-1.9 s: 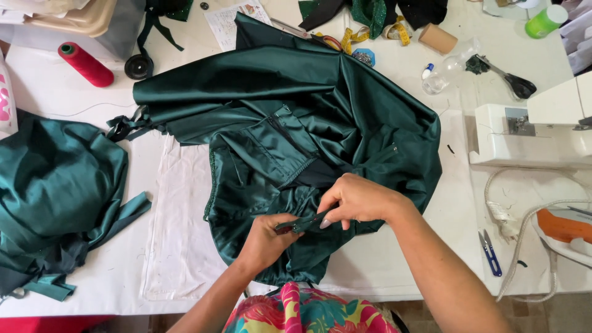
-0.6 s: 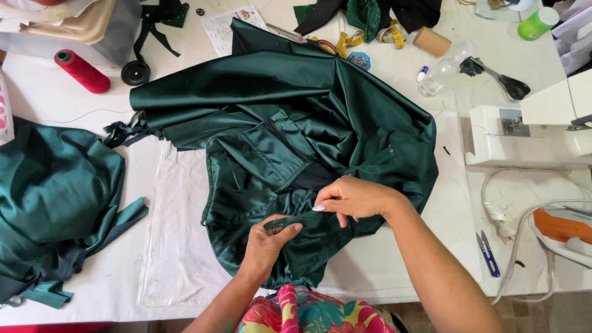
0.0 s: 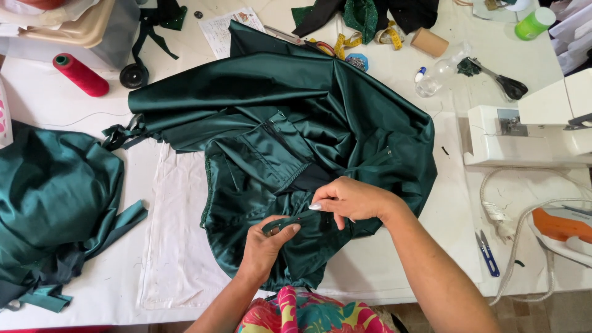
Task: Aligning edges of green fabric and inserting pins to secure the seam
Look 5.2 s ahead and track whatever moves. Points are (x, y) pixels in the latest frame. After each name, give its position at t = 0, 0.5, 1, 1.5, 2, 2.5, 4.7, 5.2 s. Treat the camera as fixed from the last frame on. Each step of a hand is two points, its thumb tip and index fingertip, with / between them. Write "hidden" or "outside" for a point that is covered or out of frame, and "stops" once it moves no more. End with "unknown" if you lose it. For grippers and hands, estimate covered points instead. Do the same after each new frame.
large dark green satin garment: (296, 154) (296, 154) (298, 157) (299, 157) (302, 157) (308, 152) (295, 150) (317, 151)
blue pin dish: (356, 63) (356, 63) (356, 63) (356, 63) (356, 63) (356, 63) (452, 189) (420, 247)
left hand: (298, 226)/(295, 225) (299, 228)/(297, 225) (298, 241)/(297, 219) (306, 219)/(306, 215) (306, 215)/(305, 212) (304, 213)/(301, 212) (273, 223)/(264, 221) (304, 212)/(292, 204)
right hand: (312, 207)/(314, 216) (314, 223)/(315, 221) (313, 221)/(315, 220) (316, 217)/(308, 212) (322, 216)/(307, 200) (329, 209)/(314, 196) (463, 200)/(468, 203) (443, 259)/(442, 253)

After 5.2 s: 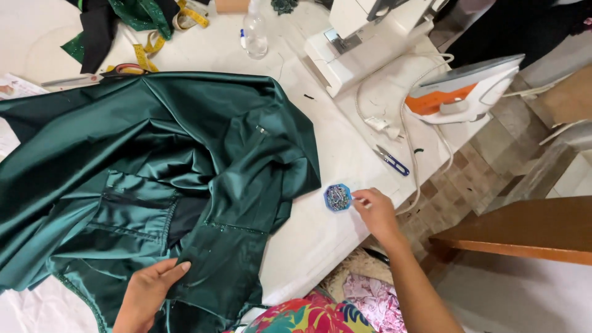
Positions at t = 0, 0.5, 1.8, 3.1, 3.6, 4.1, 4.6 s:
large dark green satin garment: (166, 194) (166, 195) (161, 208) (166, 205) (158, 211) stops
sewing pin: hidden hidden (343, 190) (196, 281) stops
left hand: (189, 265)/(180, 260) (189, 268)/(181, 264) (186, 269)/(186, 268) (192, 270)/(193, 265) (189, 274)/(185, 286) (189, 274)/(181, 291) (191, 274)/(185, 287)
right hand: (354, 201)/(351, 195) (335, 201)/(333, 201) (348, 194)/(348, 187) (204, 279)/(202, 277) (202, 283)/(205, 280) (200, 284)/(205, 282) (203, 281)/(212, 283)

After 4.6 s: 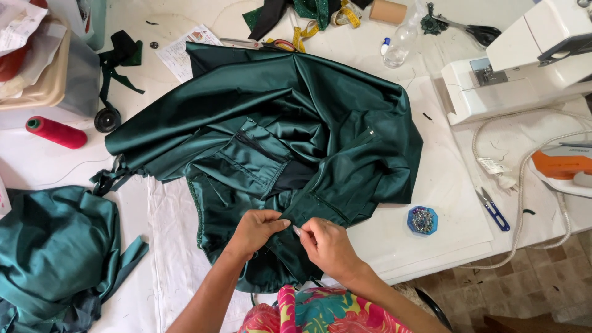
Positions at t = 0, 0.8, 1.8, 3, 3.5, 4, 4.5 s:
left hand: (289, 222)/(283, 230) (290, 223)/(285, 230) (283, 229)/(282, 226) (293, 227)/(290, 223) (291, 224)/(287, 223) (297, 219)/(292, 217) (299, 223)/(273, 210)
right hand: (301, 231)/(309, 236) (295, 237)/(297, 244) (294, 239)/(295, 242) (304, 228)/(305, 224) (326, 221)/(327, 221) (326, 226)/(326, 225) (316, 229)/(313, 225)

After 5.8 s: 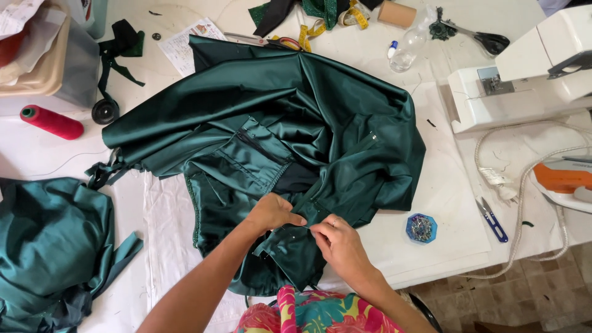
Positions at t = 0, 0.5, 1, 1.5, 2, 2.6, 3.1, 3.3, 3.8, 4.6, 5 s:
left hand: (305, 223)/(274, 209) (305, 225)/(274, 213) (301, 222)/(282, 221) (300, 221)/(290, 222) (302, 220)/(281, 222) (303, 221)/(284, 224) (301, 221)/(280, 222) (302, 221)/(287, 227) (302, 221)/(277, 221) (296, 221)/(295, 214) (297, 220)/(295, 212)

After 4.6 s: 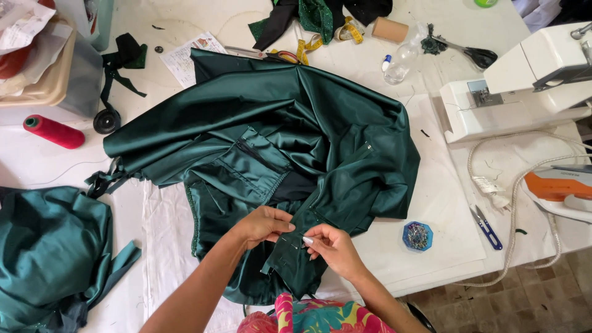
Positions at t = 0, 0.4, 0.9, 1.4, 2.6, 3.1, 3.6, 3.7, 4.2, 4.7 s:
left hand: (294, 228)/(293, 221) (295, 227)/(293, 219) (294, 229)/(292, 221) (295, 231)/(294, 221) (304, 228)/(281, 214) (312, 217)/(308, 216) (315, 214)/(312, 214) (315, 213)/(301, 215) (316, 212)/(315, 210) (314, 211)/(311, 210)
right hand: (306, 240)/(304, 238) (309, 238)/(313, 235) (309, 236)/(312, 234) (307, 240)/(313, 230) (319, 227)/(320, 220) (320, 225)/(321, 219) (320, 223)/(324, 216) (321, 223)/(324, 215) (321, 220)/(324, 215) (332, 226)/(336, 224)

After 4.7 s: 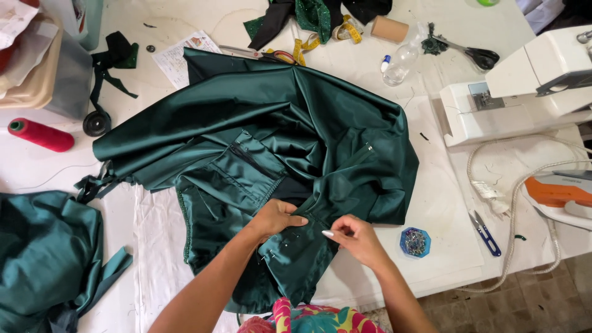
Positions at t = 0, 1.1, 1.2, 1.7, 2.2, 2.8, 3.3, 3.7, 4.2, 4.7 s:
left hand: (309, 219)/(306, 217) (308, 220)/(303, 215) (313, 221)/(297, 222) (313, 221)/(288, 219) (314, 218)/(293, 220) (312, 218)/(281, 213) (314, 218)/(282, 213) (313, 219)/(288, 221) (313, 219)/(296, 224) (313, 220)/(288, 220)
right hand: (328, 235)/(331, 233) (331, 229)/(325, 225) (329, 231)/(323, 224) (324, 230)/(322, 228) (323, 229)/(321, 226) (325, 224)/(323, 220) (321, 232)/(320, 230) (320, 232)/(319, 230) (316, 229)/(319, 218) (318, 235)/(312, 232)

